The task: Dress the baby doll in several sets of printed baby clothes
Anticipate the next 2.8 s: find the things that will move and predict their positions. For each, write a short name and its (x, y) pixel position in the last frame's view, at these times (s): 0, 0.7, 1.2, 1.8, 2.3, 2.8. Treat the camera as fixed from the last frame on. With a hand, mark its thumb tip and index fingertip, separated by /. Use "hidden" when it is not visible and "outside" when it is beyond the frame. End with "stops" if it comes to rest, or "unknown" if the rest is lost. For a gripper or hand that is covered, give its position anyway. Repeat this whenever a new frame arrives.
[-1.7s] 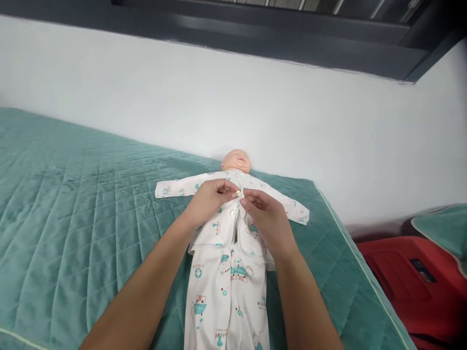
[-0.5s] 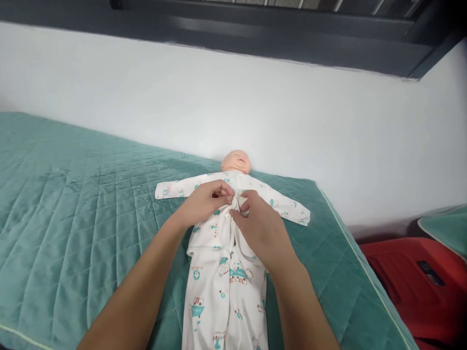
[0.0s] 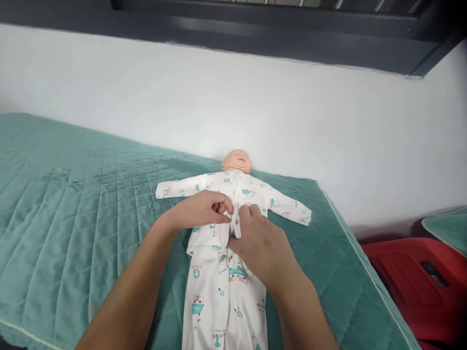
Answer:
left hand: (231, 221)/(228, 217) (240, 217)/(236, 216) (237, 214)/(234, 215) (239, 219)/(234, 215) (227, 217)/(232, 212) (229, 217)/(229, 209)
right hand: (235, 234)/(238, 225) (243, 212)/(245, 219) (240, 209)/(239, 223) (245, 203)/(244, 213) (242, 205)/(241, 213) (239, 207)/(239, 212)

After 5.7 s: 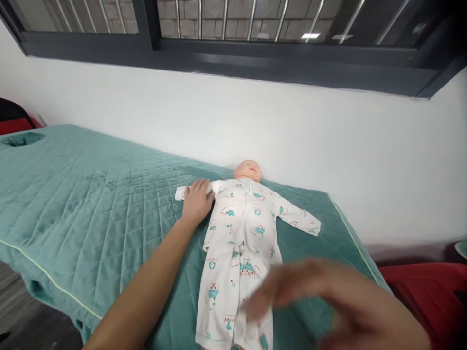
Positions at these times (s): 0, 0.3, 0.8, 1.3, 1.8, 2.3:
white printed baby romper: (234, 283) (234, 283) (234, 283) (234, 283) (234, 283) (227, 289)
left hand: (212, 193)/(211, 182) (179, 202)/(177, 188) (173, 192)/(174, 183) (174, 207)/(175, 195) (195, 333)/(201, 323) outside
right hand: (301, 341)/(268, 297) (292, 214)/(301, 202) (300, 229)/(312, 221) (298, 234)/(311, 225) outside/(237, 331) outside

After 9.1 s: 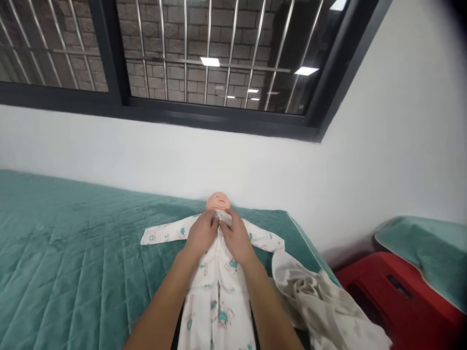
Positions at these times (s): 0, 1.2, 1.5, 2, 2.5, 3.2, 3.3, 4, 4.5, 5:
left hand: (218, 217)/(220, 211) (218, 220)/(224, 215) (217, 219)/(226, 213) (210, 225)/(219, 221) (220, 230)/(223, 229) (220, 245)/(221, 249) (218, 251)/(221, 252) (218, 254)/(217, 254) stops
right hand: (225, 222)/(227, 211) (222, 222)/(223, 212) (222, 222)/(224, 210) (217, 233)/(224, 219) (222, 238)/(222, 234) (225, 240)/(225, 234) (224, 247)/(223, 235) (221, 253)/(223, 234) (222, 247)/(223, 234) (219, 254)/(222, 234)

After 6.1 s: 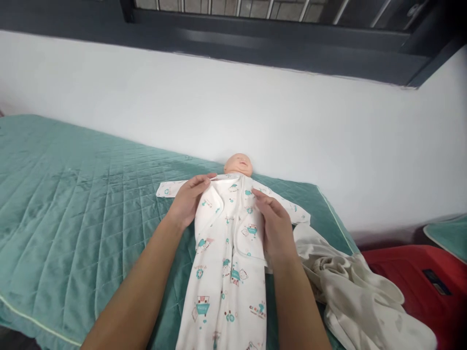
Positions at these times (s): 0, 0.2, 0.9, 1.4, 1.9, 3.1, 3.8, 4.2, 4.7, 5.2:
white printed baby jacket: (247, 222) (243, 217) (264, 208) (273, 221) (272, 235) (198, 215) (209, 214) (204, 216) (200, 214) (199, 213)
baby doll: (238, 166) (238, 166) (238, 166) (238, 166) (238, 166) (238, 165) (261, 166) (248, 168) stops
left hand: (212, 181)/(215, 183) (226, 191)/(220, 185) (215, 184)/(217, 177) (199, 180)/(204, 176) (199, 185)/(207, 179) (200, 191)/(200, 178) (193, 191)/(186, 181) (196, 190)/(197, 177) (191, 186)/(193, 176) (190, 190)/(190, 177)
right hand: (257, 200)/(257, 209) (241, 206)/(248, 207) (257, 200)/(262, 202) (286, 199)/(286, 203) (265, 201)/(263, 186) (206, 186)/(205, 181) (227, 177)/(224, 172) (208, 184)/(207, 180) (270, 191)/(264, 186) (285, 198)/(282, 196)

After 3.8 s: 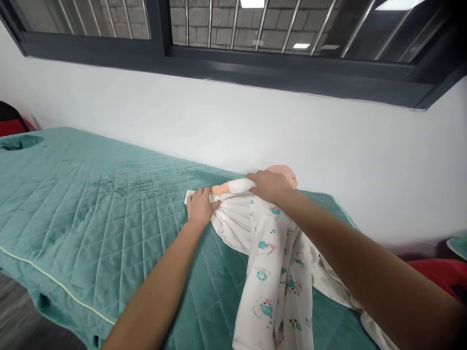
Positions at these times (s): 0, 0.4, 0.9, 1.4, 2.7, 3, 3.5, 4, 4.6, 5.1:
white printed baby jacket: (233, 222) (229, 224) (226, 221) (224, 220) (294, 239) (294, 243) (291, 239) (283, 235) (283, 234) (289, 234)
baby doll: (282, 178) (269, 179) (266, 178) (266, 178) (262, 178) (260, 178) (255, 176) (248, 171) stops
left hand: (218, 200)/(211, 190) (221, 199)/(222, 187) (216, 195)/(217, 185) (216, 199)/(215, 187) (293, 211)/(291, 207) (296, 217)/(294, 213) (291, 210)/(290, 203) (283, 200)/(285, 197) stops
right hand: (252, 188)/(249, 183) (234, 193)/(232, 190) (292, 201)/(285, 196) (306, 208)/(302, 206) (310, 209)/(307, 211) (307, 211)/(305, 212) (314, 211)/(310, 212) (314, 212)/(312, 211) (312, 212)/(307, 209) (316, 206)/(311, 203)

